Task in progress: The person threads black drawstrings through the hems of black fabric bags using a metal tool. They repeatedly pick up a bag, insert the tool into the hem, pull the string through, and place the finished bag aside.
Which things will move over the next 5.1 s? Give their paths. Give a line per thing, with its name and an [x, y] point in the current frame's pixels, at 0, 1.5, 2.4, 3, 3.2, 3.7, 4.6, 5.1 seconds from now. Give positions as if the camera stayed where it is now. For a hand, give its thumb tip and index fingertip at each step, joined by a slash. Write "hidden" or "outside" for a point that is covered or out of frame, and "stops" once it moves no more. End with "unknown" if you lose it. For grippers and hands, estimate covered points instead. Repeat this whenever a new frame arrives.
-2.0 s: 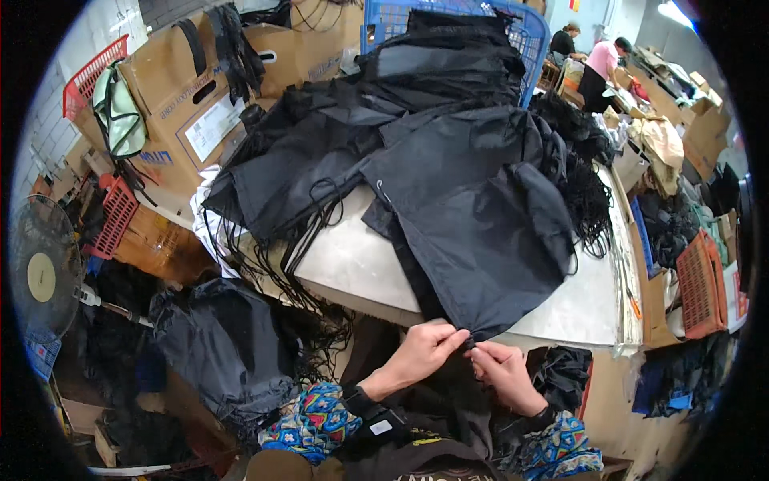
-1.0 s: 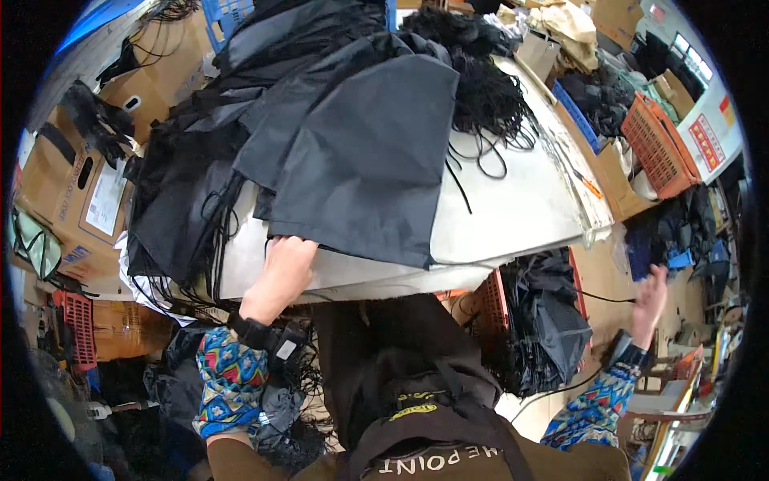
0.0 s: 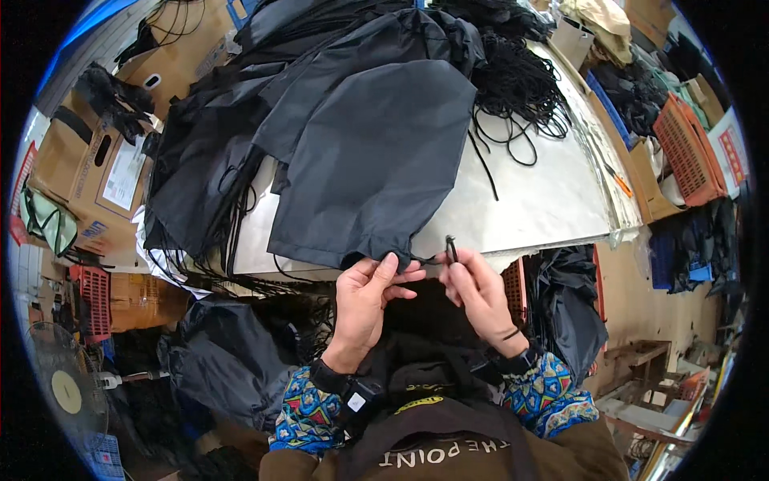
black fabric bag: [375, 162] [388, 176] [422, 128] [429, 160] [399, 163] [344, 191] stops
metal wire threading tool: [459, 265] [354, 257] [371, 77] [683, 188] [585, 223] [617, 199] [525, 298] [486, 288]
black drawstring: [435, 259] [435, 297] [323, 113] [464, 164] [405, 185] [264, 242] [219, 268] [219, 268]
black drawstring: hidden hidden hidden hidden hidden hidden [487, 188] [517, 226]
left hand: [390, 255]/[403, 263] [413, 274]/[413, 297] [440, 261]/[433, 261] [369, 208]/[404, 215] [376, 230]/[349, 232] [245, 217]/[229, 203] [457, 294]/[477, 277] [205, 414]/[217, 432]
right hand: [450, 271]/[441, 257] [455, 296]/[452, 303] [382, 136]/[368, 122] [678, 199]/[681, 174] [589, 238]/[587, 219] [617, 211]/[617, 202] [478, 311]/[479, 304] [486, 283]/[468, 273]

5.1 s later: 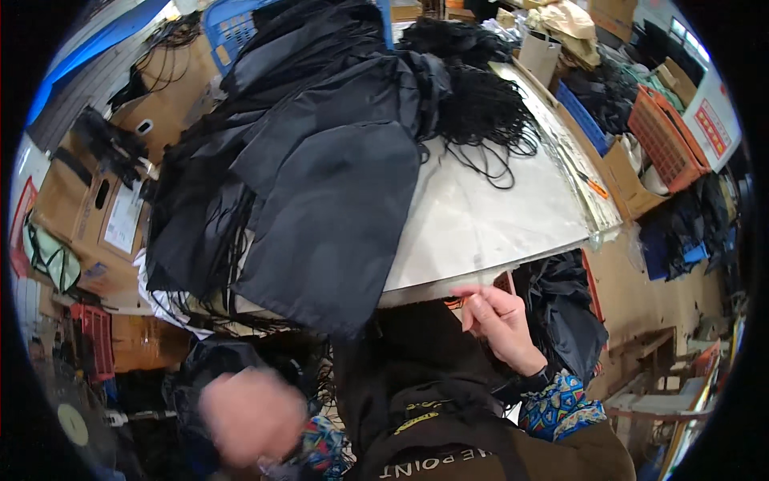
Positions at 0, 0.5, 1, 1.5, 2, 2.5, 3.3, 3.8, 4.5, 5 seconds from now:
black fabric bag: [334, 226] [334, 226] [334, 226] [334, 226] [334, 226] [334, 226] [341, 226] [339, 226] [319, 220] [337, 215]
metal wire threading tool: [471, 305] [426, 317] [420, 322] [421, 324] [392, 392] [363, 396] [394, 310] [444, 336] [384, 297] [399, 294]
black drawstring: [478, 247] [425, 243] [423, 249] [425, 250] [396, 296] [440, 267] [455, 254] [454, 264] [397, 298] [407, 295]
left hand: [223, 421]/[234, 435] [386, 321]/[392, 315] [386, 323]/[390, 319] [387, 324]/[390, 322] [203, 305]/[213, 301] [396, 359]/[393, 363] [357, 310]/[363, 315] [352, 300]/[360, 307] [294, 286]/[305, 300] [308, 268]/[324, 282]
right hand: [470, 301]/[453, 294] [433, 333]/[420, 317] [429, 335]/[420, 317] [429, 335]/[420, 317] [414, 390]/[404, 379] [379, 407]/[367, 402] [398, 320]/[395, 310] [409, 331]/[414, 326] [448, 311]/[430, 292] [444, 305]/[422, 285]

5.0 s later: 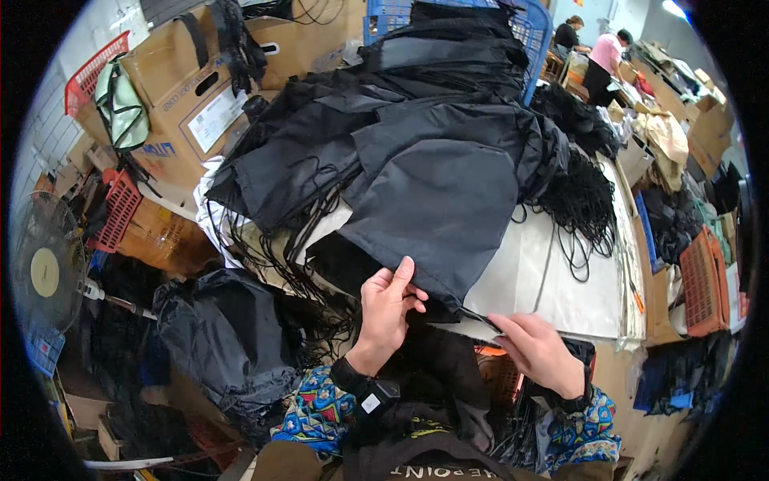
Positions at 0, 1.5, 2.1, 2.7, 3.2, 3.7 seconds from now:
black fabric bag: [433, 222] [519, 220] [487, 239] [509, 245] [496, 239] [476, 205]
metal wire threading tool: [475, 315] [647, 267] [589, 287] [561, 295] [531, 296] [547, 381]
black drawstring: [481, 319] [618, 262] [422, 270] [555, 314] [514, 337] [501, 333]
left hand: [407, 258]/[412, 276] [510, 316]/[507, 314] [431, 282]/[443, 273] [460, 367]/[458, 360] [488, 338]/[482, 344] [487, 315]/[486, 325]
right hand: [505, 340]/[499, 315] [662, 267]/[644, 254] [640, 355]/[638, 350] [563, 280]/[556, 279] [534, 290]/[524, 292] [505, 354]/[513, 339]

